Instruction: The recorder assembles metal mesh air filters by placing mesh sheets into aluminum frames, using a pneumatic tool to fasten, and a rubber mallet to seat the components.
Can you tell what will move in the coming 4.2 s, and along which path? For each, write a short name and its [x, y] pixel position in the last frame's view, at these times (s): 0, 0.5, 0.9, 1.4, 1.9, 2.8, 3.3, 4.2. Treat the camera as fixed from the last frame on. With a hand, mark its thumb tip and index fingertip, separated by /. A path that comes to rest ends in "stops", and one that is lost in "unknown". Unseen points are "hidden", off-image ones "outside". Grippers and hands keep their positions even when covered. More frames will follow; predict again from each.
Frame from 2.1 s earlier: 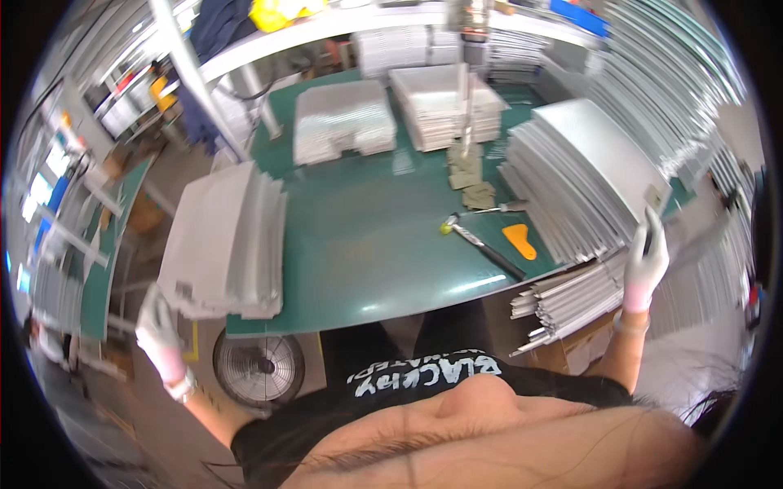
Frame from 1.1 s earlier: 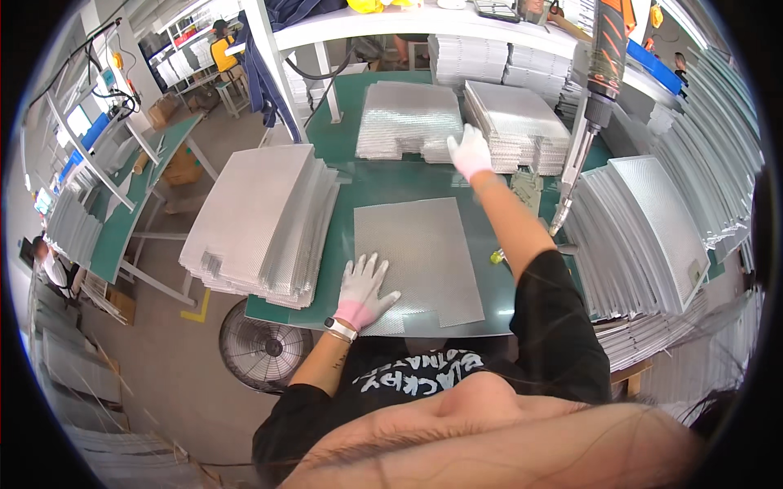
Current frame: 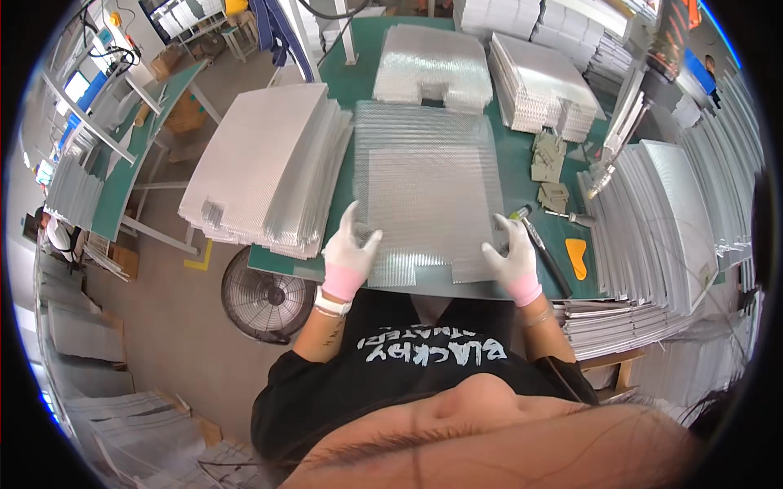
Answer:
coarse shiny mesh sheet: [426, 183] [428, 212] [429, 213] [441, 202] [441, 202] [441, 202] [441, 202] hidden
silver mesh sheet: [542, 70] [542, 70] [542, 70] [542, 70] [569, 48] [456, 123] [442, 176] [436, 203]
left hand: [384, 231]/[357, 203] [385, 244]/[361, 216] [386, 248]/[361, 219] unknown
right hand: [490, 245]/[498, 216] [479, 254]/[489, 227] [479, 256]/[488, 228] [521, 95]/[540, 92] [560, 84]/[593, 80] [459, 252]/[507, 199] [498, 240]/[521, 199] [480, 249]/[495, 223]

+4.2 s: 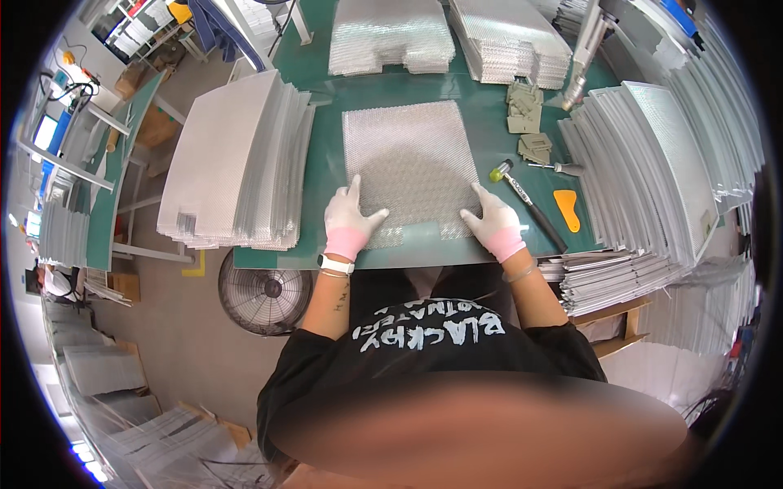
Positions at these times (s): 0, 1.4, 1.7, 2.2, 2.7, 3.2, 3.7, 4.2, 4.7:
silver mesh sheet: [410, 171] [417, 200] [417, 200] [417, 200] [417, 200] [416, 206] [421, 204] [435, 222] [433, 222]
olive plastic latch: hidden [427, 280] [431, 281] [428, 282] [429, 278] [424, 278] [424, 276] [466, 291] [460, 286]
left hand: [383, 212]/[356, 175] [400, 264]/[408, 268] [396, 265]/[404, 267] [399, 271]/[407, 277] [408, 274]/[414, 279] [413, 276]/[421, 280] [420, 317]/[421, 314] [466, 274]/[477, 242] [458, 267]/[471, 242]
right hand: [465, 212]/[477, 183] [433, 278]/[425, 278] [435, 274]/[429, 274] [430, 277]/[426, 281] [434, 273]/[430, 277] [454, 264]/[449, 279] [441, 273]/[429, 282] [478, 272]/[471, 271] [469, 266]/[460, 264]

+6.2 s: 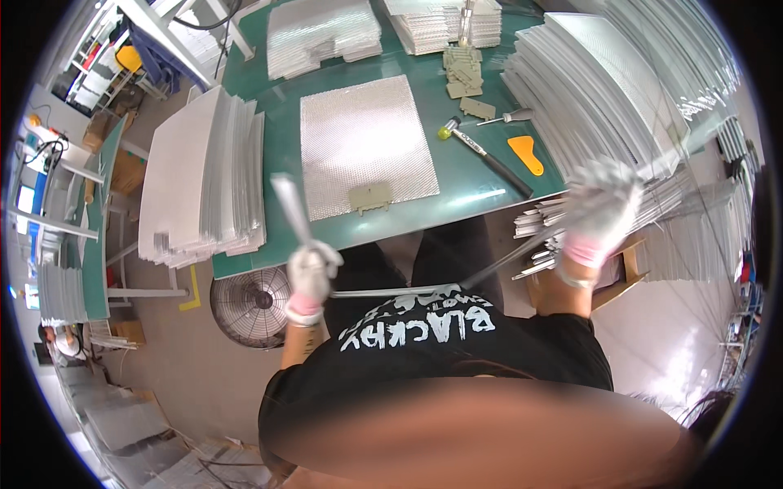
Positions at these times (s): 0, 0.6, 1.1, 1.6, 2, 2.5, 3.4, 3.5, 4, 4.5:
silver mesh sheet: [366, 145] [366, 145] [350, 126] [356, 127] [352, 129] [337, 142] [300, 137] [271, 152] outside outside
olive plastic latch: [369, 196] [369, 196] [357, 165] [359, 160] [357, 161] [355, 172] [380, 184] [377, 204] [330, 101] [353, 93]
aluminum frame strip: [398, 291] [429, 190] [434, 176] [438, 179] [438, 181] [443, 196] [473, 206] [474, 206] [397, 237] [390, 201]
left hand: [304, 250]/[327, 260] [402, 238]/[418, 230] [405, 154]/[419, 153] [413, 146]/[414, 145] [420, 147]/[416, 144] [416, 151]/[419, 146] [308, 214]/[272, 187] [299, 233]/[249, 199] [213, 157]/[200, 135] [265, 133]/[250, 110]
right hand: [624, 164]/[604, 167] [428, 197]/[425, 173] [434, 176]/[433, 151] [434, 182]/[435, 155] [434, 182]/[436, 155] [422, 148]/[421, 129] [459, 160]/[444, 143] [464, 171]/[447, 151] [460, 66]/[456, 52] [454, 77]/[454, 67]

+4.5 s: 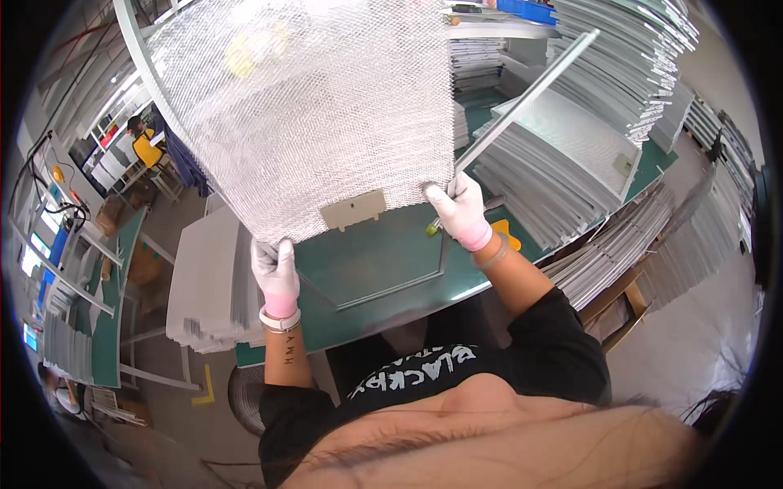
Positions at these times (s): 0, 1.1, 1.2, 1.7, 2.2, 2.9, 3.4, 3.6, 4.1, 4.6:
silver mesh sheet: [312, 110] [347, 169] [353, 187] [354, 200] [368, 237] [368, 241] [367, 242] [373, 241] [369, 249] [371, 255]
olive plastic latch: [352, 210] [374, 253] [378, 262] [375, 267] [385, 285] [379, 285] [382, 286] [384, 285] stops
left hand: [287, 242]/[274, 223] [315, 264]/[308, 254] [322, 272]/[316, 260] [294, 248]/[286, 240] [321, 273]/[313, 261] [290, 235]/[284, 224] [292, 237]/[286, 227] [290, 240]/[284, 230] [288, 246]/[284, 239] [292, 247]/[286, 242]
right hand: [424, 187]/[425, 179] [433, 224]/[427, 213] [435, 235]/[428, 221] [442, 185]/[437, 169] [432, 219]/[429, 206] [436, 175]/[437, 158] [440, 173]/[419, 145] [439, 178]/[410, 152] [425, 200]/[377, 188] [388, 217]/[355, 214]

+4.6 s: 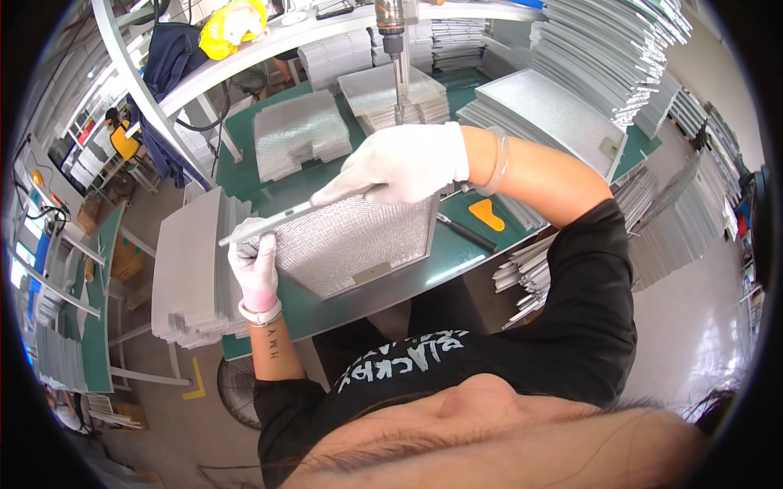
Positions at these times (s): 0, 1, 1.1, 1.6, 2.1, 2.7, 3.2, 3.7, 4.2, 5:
silver mesh sheet: [354, 240] [336, 229] [335, 231] [334, 233] [336, 235] [339, 235] [340, 237] [361, 231] [328, 219] [332, 212]
olive plastic latch: [372, 273] [351, 279] [350, 279] [347, 281] [351, 279] [353, 279] [359, 277] [312, 255] [274, 235] [279, 228]
aluminum frame strip: [376, 279] [352, 286] [351, 287] [349, 288] [353, 286] [354, 286] [360, 283] [353, 251] [353, 256] [358, 251]
yellow-tipped mallet: [465, 233] [465, 233] [465, 233] [465, 233] [465, 233] [465, 233] [465, 233] [457, 228] [542, 148] [472, 215]
left hand: [272, 235]/[266, 230] [262, 216]/[238, 205] [260, 217]/[238, 204] [258, 215]/[238, 201] [257, 219]/[238, 205] [255, 223]/[241, 206] [266, 223]/[245, 210] [391, 183]/[411, 163] [422, 191]/[404, 185] [419, 186]/[397, 182]
right hand: [370, 200]/[336, 198] [350, 182]/[299, 176] [352, 183]/[300, 178] [350, 187]/[302, 181] [351, 185]/[301, 183] [351, 190]/[302, 187] [358, 190]/[312, 179] [470, 238]/[466, 218] [555, 210]/[554, 168] [501, 241]/[481, 215]

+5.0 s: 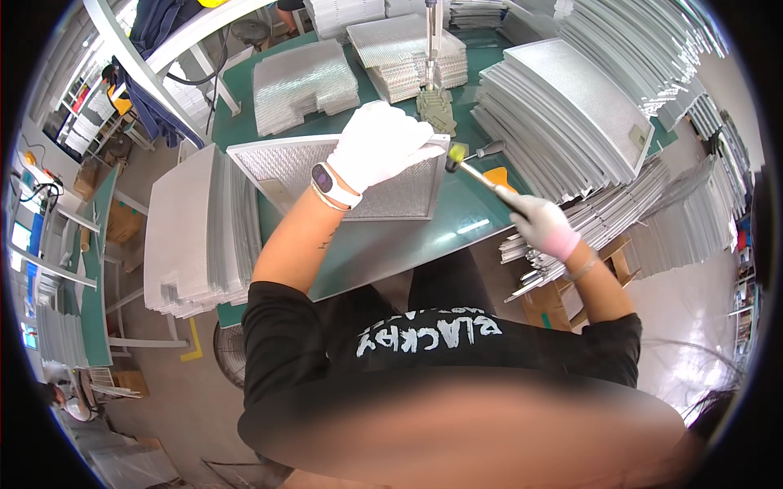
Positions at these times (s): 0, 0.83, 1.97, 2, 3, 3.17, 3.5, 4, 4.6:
silver mesh sheet: [336, 174] [334, 178] [335, 210] [333, 211] [308, 144] [309, 151] [314, 145] [313, 147] [318, 229]
olive plastic latch: [276, 192] [274, 190] [365, 149] [362, 149] [267, 139] [263, 150] [266, 145] [265, 146] [272, 186]
aluminum frame strip: [365, 219] [348, 219] [387, 258] [386, 259] [304, 122] [304, 122] [310, 108] [309, 108] [375, 263]
yellow-tipped mallet: [489, 186] [466, 199] [466, 199] [466, 199] [538, 89] [483, 118] [470, 138] [477, 147] [460, 202]
hanging pneumatic tool: [433, 31] [433, 29] outside stops
left hand: [437, 150]/[411, 144] [446, 142]/[432, 147] [190, 209]/[270, 184] [188, 209]/[269, 185] [403, 147]/[384, 142] [409, 150]/[391, 142] [418, 134]/[398, 127] [414, 135]/[398, 125] [356, 314]/[329, 302]
right hand: [517, 215]/[498, 186] outside [461, 130]/[454, 88] [459, 141]/[451, 101] [559, 163]/[558, 108] [533, 169]/[524, 121] [530, 176]/[515, 137] [511, 197]/[496, 159] [484, 230]/[474, 205]

